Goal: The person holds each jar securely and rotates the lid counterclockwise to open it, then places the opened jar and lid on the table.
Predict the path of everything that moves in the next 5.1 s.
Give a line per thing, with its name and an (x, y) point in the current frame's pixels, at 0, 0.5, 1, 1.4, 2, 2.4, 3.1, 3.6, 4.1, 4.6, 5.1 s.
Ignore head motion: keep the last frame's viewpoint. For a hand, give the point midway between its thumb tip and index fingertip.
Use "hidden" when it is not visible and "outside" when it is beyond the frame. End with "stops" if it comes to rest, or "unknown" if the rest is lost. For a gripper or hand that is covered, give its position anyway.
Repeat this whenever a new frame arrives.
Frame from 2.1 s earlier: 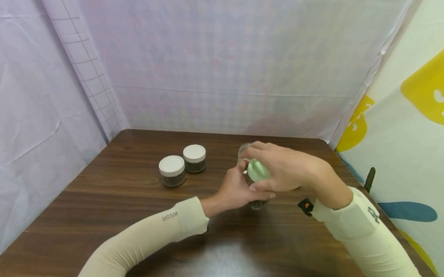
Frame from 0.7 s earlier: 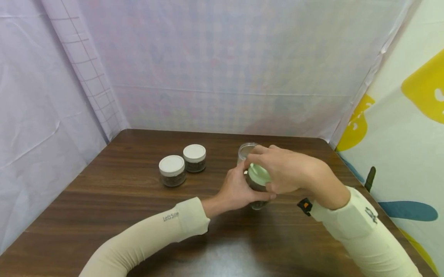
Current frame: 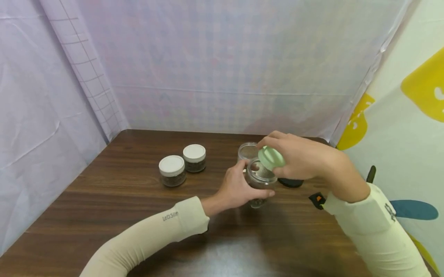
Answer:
light green lid: (271, 158) (290, 153) (293, 174) (292, 186) (292, 191) (292, 193) (291, 198) stops
tall clear jar with seeds: (259, 185) (255, 176) (250, 169) (249, 170) (249, 172) stops
left hand: (263, 176) (257, 171) (252, 164) (250, 165) (249, 167) (249, 168) (248, 168) (249, 166) (222, 150) (194, 152) (196, 152)
right hand: (264, 162) (281, 153) (283, 173) (284, 184) (283, 189) (282, 191) stops

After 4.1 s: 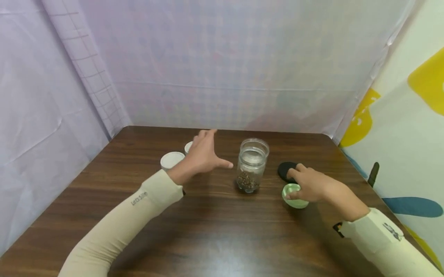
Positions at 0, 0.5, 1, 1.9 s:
small clear jar with dark contents: (198, 161) (199, 161) (198, 162) (211, 138)
white lid: (189, 147) (200, 148) (200, 149) (207, 127)
left hand: (223, 147) (195, 149) (198, 149) (208, 130)

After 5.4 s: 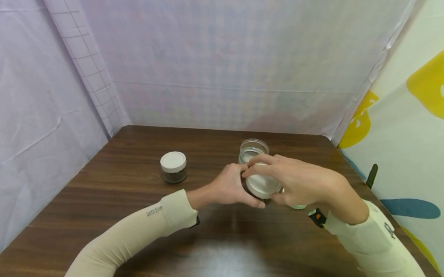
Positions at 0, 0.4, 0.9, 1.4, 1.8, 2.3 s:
right hand: (256, 186) (249, 169) (250, 177) (251, 187) (245, 181) (256, 175)

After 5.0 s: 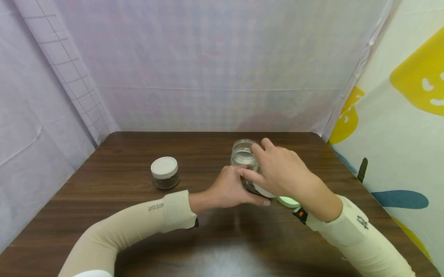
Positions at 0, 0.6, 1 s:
white lid: (264, 189) (260, 181) (267, 165)
right hand: (246, 165) (248, 171) (255, 168)

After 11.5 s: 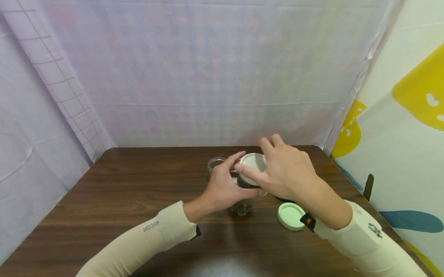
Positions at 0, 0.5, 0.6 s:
right hand: (249, 157) (247, 167) (246, 167)

